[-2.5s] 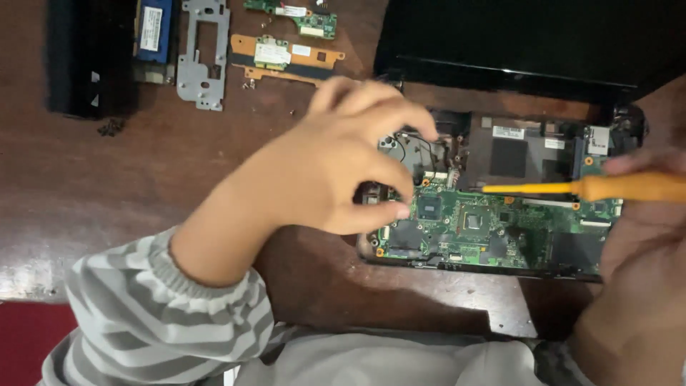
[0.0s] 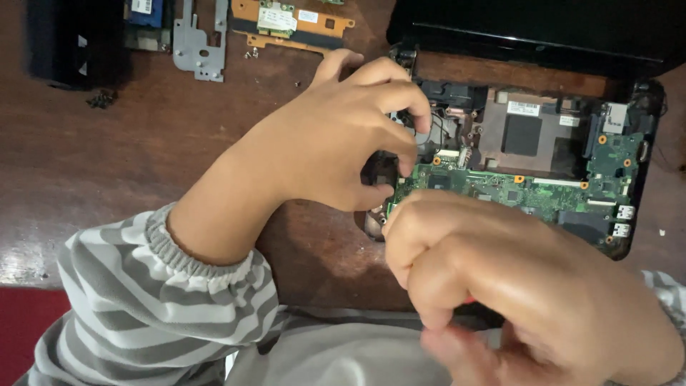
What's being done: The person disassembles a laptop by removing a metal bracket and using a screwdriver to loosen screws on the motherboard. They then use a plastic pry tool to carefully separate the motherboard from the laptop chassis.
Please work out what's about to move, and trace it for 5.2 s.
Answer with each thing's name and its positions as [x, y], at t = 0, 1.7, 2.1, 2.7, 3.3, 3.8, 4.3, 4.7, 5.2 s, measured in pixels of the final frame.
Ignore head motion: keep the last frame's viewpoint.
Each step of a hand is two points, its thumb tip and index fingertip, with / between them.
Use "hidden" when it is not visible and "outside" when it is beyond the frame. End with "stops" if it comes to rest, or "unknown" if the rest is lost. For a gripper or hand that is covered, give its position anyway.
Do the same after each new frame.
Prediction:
yellow screwdriver with red cap: [467, 299] [462, 278] [467, 230] [487, 293] [457, 271] [466, 276] [481, 276] [507, 307] [469, 285]
tiny dark screw: [298, 84] [298, 84] [301, 84] [99, 109] hidden hidden hidden hidden hidden
left hand: [379, 189]/[386, 179] [270, 48]/[283, 42] [278, 83]/[291, 76] [84, 107]/[88, 119] [137, 65]/[149, 54] [421, 177]/[421, 142] [402, 197]/[415, 158] [389, 196]/[413, 158] [389, 171]/[399, 165]
right hand: outside/[659, 313] [516, 256]/[451, 252] [532, 237]/[447, 230] [518, 334]/[451, 306] [480, 281]/[456, 264] [458, 303]/[444, 281] [506, 286]/[435, 277] [516, 329]/[476, 333] [446, 292]/[506, 291]

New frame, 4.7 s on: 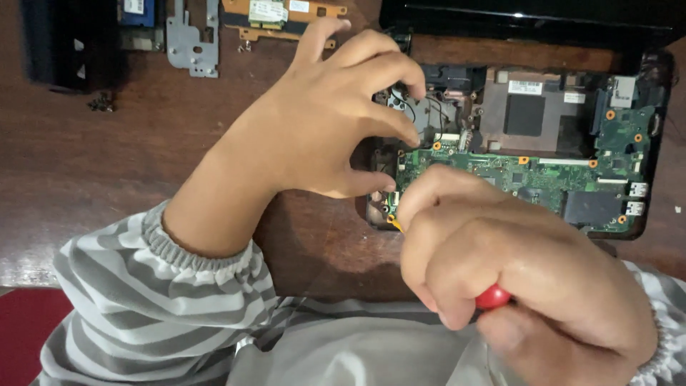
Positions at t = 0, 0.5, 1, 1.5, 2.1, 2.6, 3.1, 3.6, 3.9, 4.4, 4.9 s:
yellow screwdriver with red cap: [482, 292] [449, 272] [445, 253] [437, 252] [456, 272] [486, 274] [440, 234] [432, 233] [436, 225] [451, 209] [510, 230]
left hand: [384, 190]/[405, 150] [381, 164]/[392, 157] [387, 148]/[397, 140] [385, 144]/[400, 134] [375, 143]/[404, 155] [388, 156]/[393, 150] [381, 151]/[395, 148] [387, 132]/[397, 150] [363, 119]/[380, 121] [342, 135]/[338, 129] [352, 140]/[345, 140]
right hand: [483, 311]/[457, 320] [425, 279]/[487, 276] [461, 287]/[492, 240] [462, 301]/[461, 257] [467, 273]/[414, 265] [481, 308]/[454, 300] [469, 262]/[503, 215] [469, 286]/[463, 222] [489, 231]/[444, 217] [558, 181]/[507, 212] [482, 229]/[473, 225]

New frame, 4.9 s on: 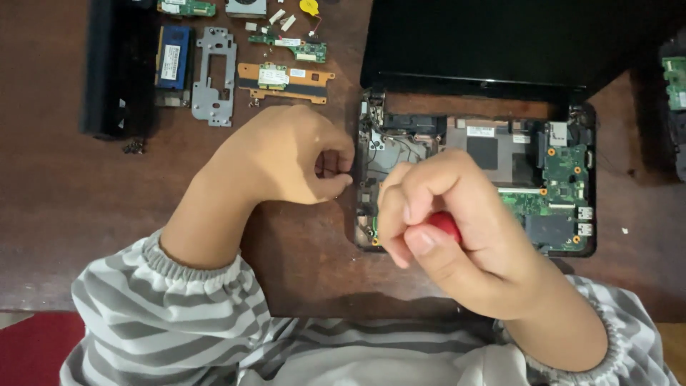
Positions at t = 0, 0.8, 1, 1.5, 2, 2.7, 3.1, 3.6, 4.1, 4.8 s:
yellow screwdriver with red cap: [434, 226] [403, 246] [407, 252] [423, 230] [405, 257] [400, 274] [404, 266] [402, 267] [388, 293] [396, 257]
left hand: [339, 178]/[334, 178] [341, 176]/[328, 175] [344, 178]/[332, 174] [342, 182]/[329, 167] [362, 210]/[363, 179] [374, 259]/[375, 228] [376, 259]/[361, 247] [372, 257]/[364, 246] [382, 264]/[372, 221] [382, 270]/[372, 244]
right hand: [416, 227]/[411, 225] [421, 266]/[410, 247] [422, 258]/[392, 257] [434, 229]/[408, 256] [402, 251]/[413, 262] [399, 285]/[389, 283] [410, 265]/[386, 283] [384, 276]/[399, 272] [392, 309]/[369, 306] [370, 281]/[397, 263]

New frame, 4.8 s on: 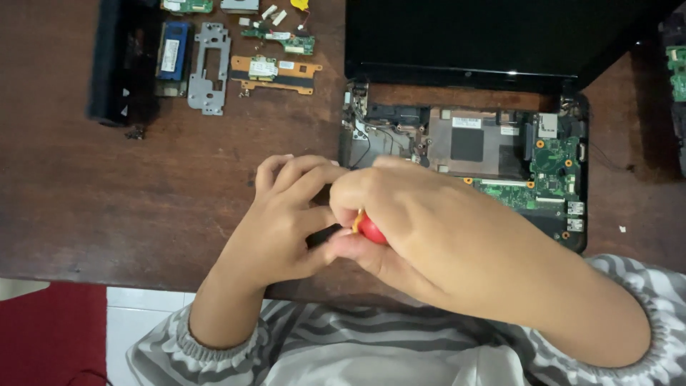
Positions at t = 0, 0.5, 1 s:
yellow screwdriver with red cap: [363, 226] [443, 209] [649, 230]
left hand: [354, 242]/[353, 222] [356, 220]/[352, 224] [350, 227]/[343, 237]
right hand: [337, 248]/[363, 231] [450, 218]/[463, 226] outside

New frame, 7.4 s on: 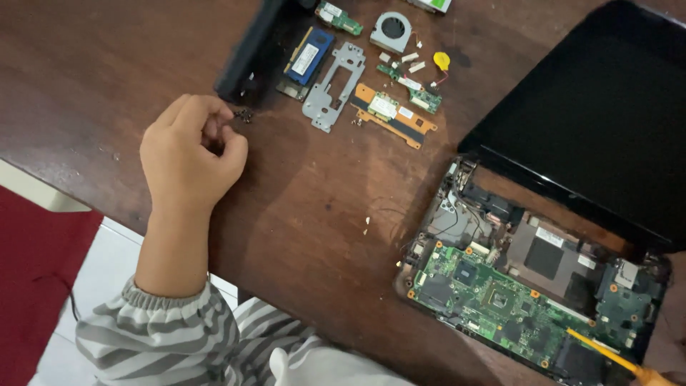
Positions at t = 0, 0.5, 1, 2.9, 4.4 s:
left hand: [218, 137]/[228, 124] [480, 302]/[514, 261] [469, 324]/[504, 278] stops

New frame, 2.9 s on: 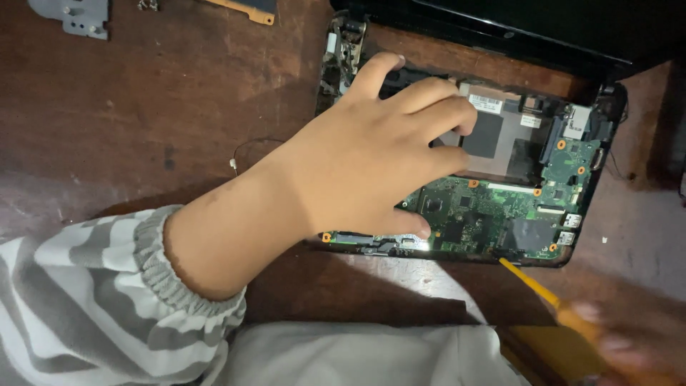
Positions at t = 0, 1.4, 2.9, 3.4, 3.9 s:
yellow screwdriver with red cap: [579, 320] [587, 314] [598, 298] [594, 305] [601, 309]
right hand: outside/[613, 345] [569, 327]/[615, 303] [642, 321]/[625, 304] [629, 319]/[625, 339] [630, 343]/[616, 318]

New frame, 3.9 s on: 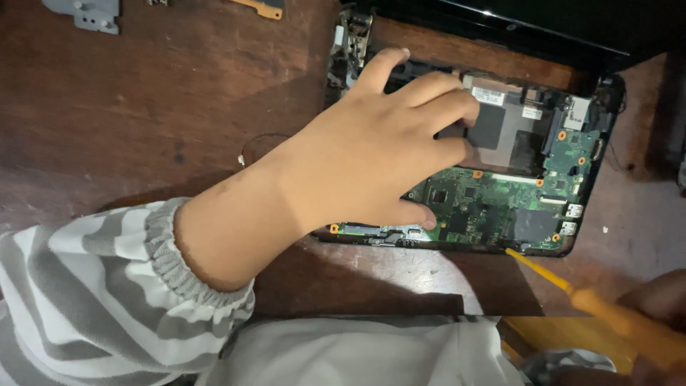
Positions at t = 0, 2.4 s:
right hand: [624, 337]/[610, 313] [615, 354]/[642, 316]

